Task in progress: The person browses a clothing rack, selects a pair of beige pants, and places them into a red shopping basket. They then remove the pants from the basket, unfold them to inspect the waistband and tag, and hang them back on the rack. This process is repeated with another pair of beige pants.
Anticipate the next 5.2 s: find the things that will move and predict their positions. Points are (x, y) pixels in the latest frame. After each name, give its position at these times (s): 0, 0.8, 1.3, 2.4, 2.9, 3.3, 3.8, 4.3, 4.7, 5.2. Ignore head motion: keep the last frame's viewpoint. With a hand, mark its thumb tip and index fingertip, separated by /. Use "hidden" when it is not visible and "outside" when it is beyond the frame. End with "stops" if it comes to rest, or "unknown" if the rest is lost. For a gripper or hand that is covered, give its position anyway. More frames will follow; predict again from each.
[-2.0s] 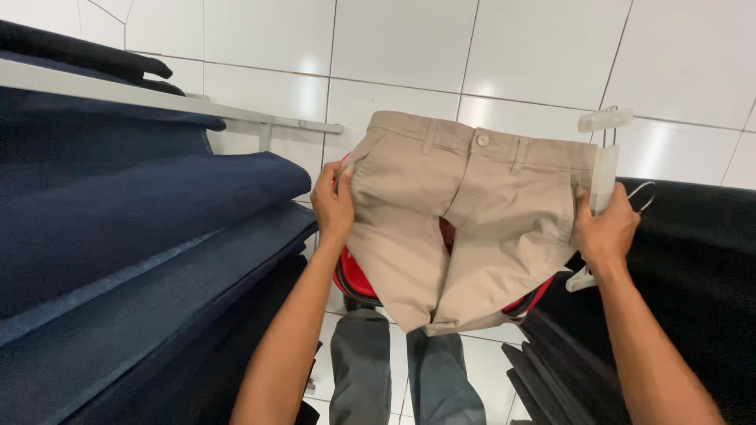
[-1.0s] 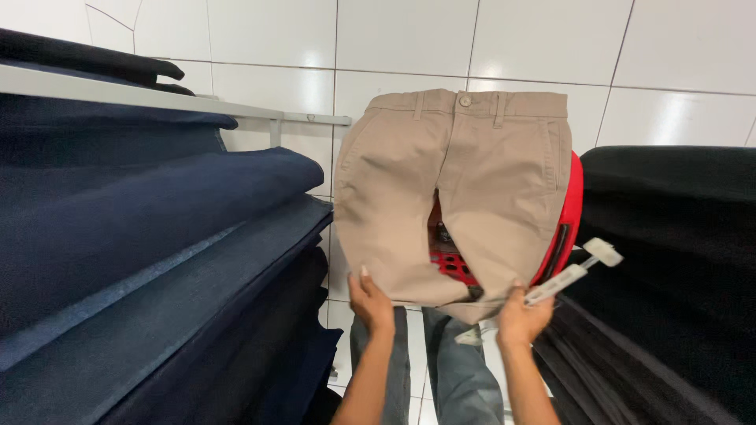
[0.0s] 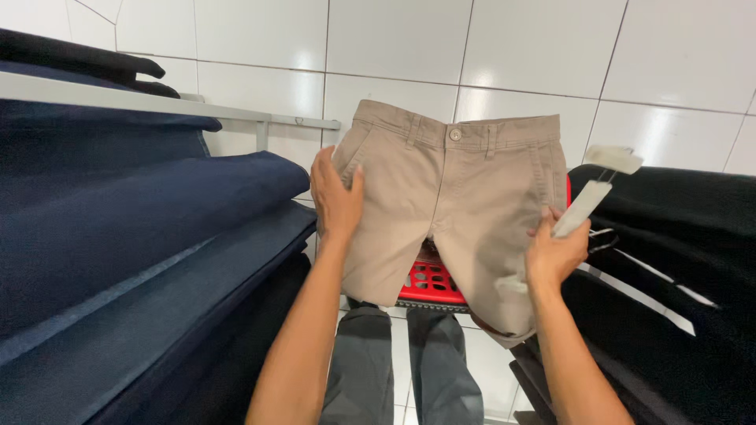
beige pants: (443, 207) (440, 218) (438, 210) (432, 208) (428, 212) (419, 210) (419, 212) (414, 213) stops
white clip hanger: (574, 218) (577, 191) (515, 151) (450, 139) (437, 138) (463, 155) (391, 129) (472, 152) (458, 118) (464, 129)
left hand: (356, 169)/(332, 149) (352, 182)/(337, 155) (376, 146)/(358, 127) (385, 145)/(365, 129) (381, 148)/(365, 131) (365, 158)/(368, 139) (355, 154)/(358, 144) stops
right hand: (544, 213)/(562, 214) (553, 192)/(566, 197) (496, 159)/(518, 152) (449, 149)/(447, 124) (402, 145)/(409, 113) (378, 158)/(381, 131) (385, 136)/(390, 113) (376, 141)/(382, 129) stops

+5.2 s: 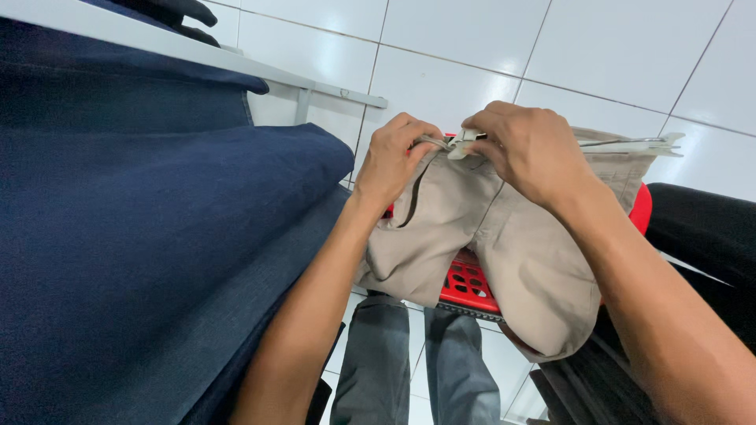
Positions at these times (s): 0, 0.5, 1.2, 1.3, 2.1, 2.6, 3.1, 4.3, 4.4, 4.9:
beige pants: (487, 224) (487, 223) (483, 224) (485, 223) (497, 222) (514, 225) (514, 238) (545, 246) (548, 244) (553, 242)
white clip hanger: (585, 146) (584, 144) (570, 151) (570, 150) (537, 113) (535, 118) (524, 152) (520, 162) stops
left hand: (434, 144)/(440, 135) (435, 144)/(442, 135) (437, 150)/(443, 137) (435, 150)/(436, 122) (450, 127)/(444, 99) (446, 123)/(446, 102) (441, 153)/(443, 131) (646, 183)/(635, 162) (650, 180)/(634, 163) (651, 170)/(637, 163)
right hand: (468, 142)/(473, 130) (470, 134)/(475, 123) (465, 143)/(463, 131) (462, 146)/(460, 128) (617, 176)/(674, 157) (658, 176)/(667, 198) (635, 204)/(641, 172) (631, 194)/(628, 192) (632, 193)/(629, 192) (635, 199)/(629, 197)

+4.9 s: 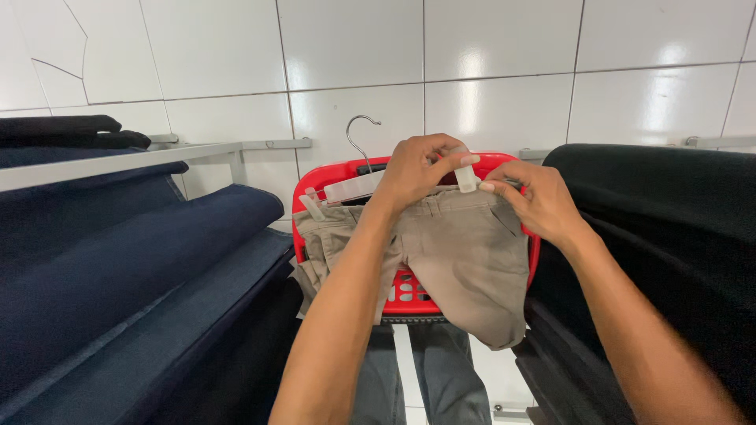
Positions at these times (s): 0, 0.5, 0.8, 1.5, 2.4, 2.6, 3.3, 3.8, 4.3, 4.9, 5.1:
beige pants: (425, 246) (426, 246) (424, 247) (410, 268) outside outside outside outside outside outside outside
white clip hanger: (369, 184) (378, 184) (377, 181) (397, 206) outside outside outside hidden hidden outside outside
left hand: (475, 161)/(471, 155) (483, 176)/(479, 163) (466, 179)/(454, 136) (335, 225)/(333, 208) outside outside outside unknown
right hand: (486, 186)/(484, 185) (489, 177)/(486, 180) (488, 168)/(487, 168) (492, 217)/(503, 201) outside outside outside outside unknown

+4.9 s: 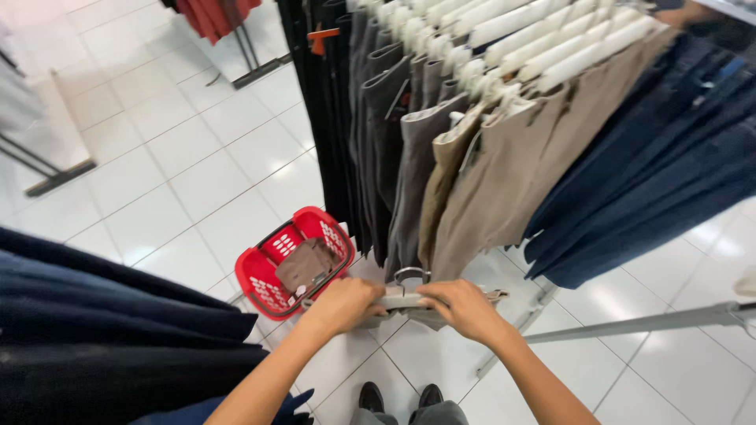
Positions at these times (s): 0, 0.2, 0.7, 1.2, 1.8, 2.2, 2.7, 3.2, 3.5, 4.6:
beige pants: (425, 316) (450, 325) (496, 303) (605, 222) (617, 197) (584, 206) (555, 209) (559, 196) (542, 198) (516, 210)
white clip hanger: (404, 301) (454, 308) (536, 249) (690, 117) (669, 112) (664, 120) (664, 120) (664, 120) (664, 120) hidden
left hand: (383, 312)/(379, 300) (422, 325)/(413, 316) (491, 270)/(482, 271) (641, 162)/(619, 157) (604, 135)/(611, 139) (547, 196)/(548, 174) (480, 277)/(471, 260) (464, 273)/(460, 271) (450, 269)/(441, 273) (443, 272)/(441, 273)
right hand: (424, 298)/(413, 291) (458, 308)/(455, 301) outside outside (745, 156)/outside (564, 253)/(569, 237) (535, 259)/(529, 241) (505, 260)/(502, 252) (507, 260)/(505, 252) (482, 268)/(482, 266)

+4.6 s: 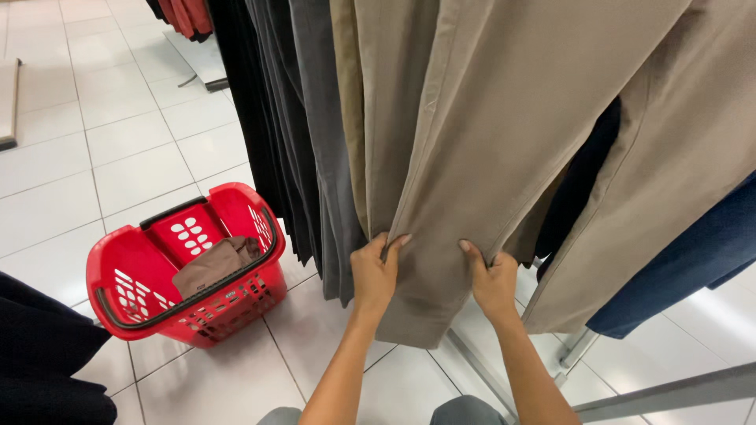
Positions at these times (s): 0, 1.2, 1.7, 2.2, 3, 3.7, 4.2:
beige pants: (532, 118) (492, 207) (480, 226) (479, 232) (462, 268) (461, 259) (446, 195)
left hand: (400, 240)/(398, 245) (412, 294)/(411, 300) (404, 316)/(403, 318) (400, 337)/(399, 339) (403, 361)/(400, 361) (398, 381)/(396, 383) (409, 388)/(408, 406)
right hand: (471, 239)/(471, 242) (466, 297)/(469, 307) (447, 311)/(450, 314) (438, 336)/(444, 336) (430, 359)/(436, 369) (440, 379)/(445, 382) (484, 381)/(472, 370)

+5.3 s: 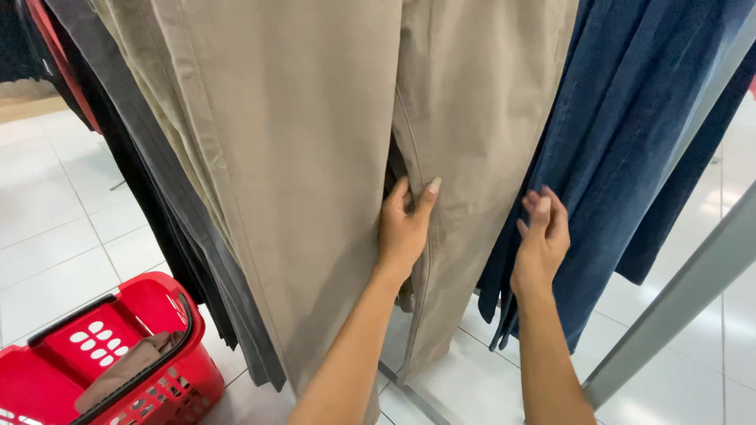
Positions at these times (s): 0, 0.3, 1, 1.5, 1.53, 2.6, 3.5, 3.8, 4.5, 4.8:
beige pants: (366, 153) (348, 152) (342, 165) (333, 181) (334, 183) (418, 201) (431, 232) (425, 235) (431, 254) (435, 266)
left hand: (438, 181)/(435, 178) (424, 181)/(423, 185) (411, 234)/(406, 235) (419, 271)/(413, 281) (421, 274)/(415, 282) (436, 313)/(420, 340) (423, 342)/(422, 355) (419, 348)/(416, 355) (416, 381)/(413, 390) (414, 398)/(418, 417)
right hand: (545, 199)/(535, 190) (508, 169)/(501, 175) (501, 230)/(504, 244) (475, 264)/(476, 280) (475, 267)/(476, 284) (460, 316)/(475, 344) (468, 344)/(468, 358) (449, 358)/(452, 370) (455, 384)/(457, 403) (451, 397)/(455, 418)

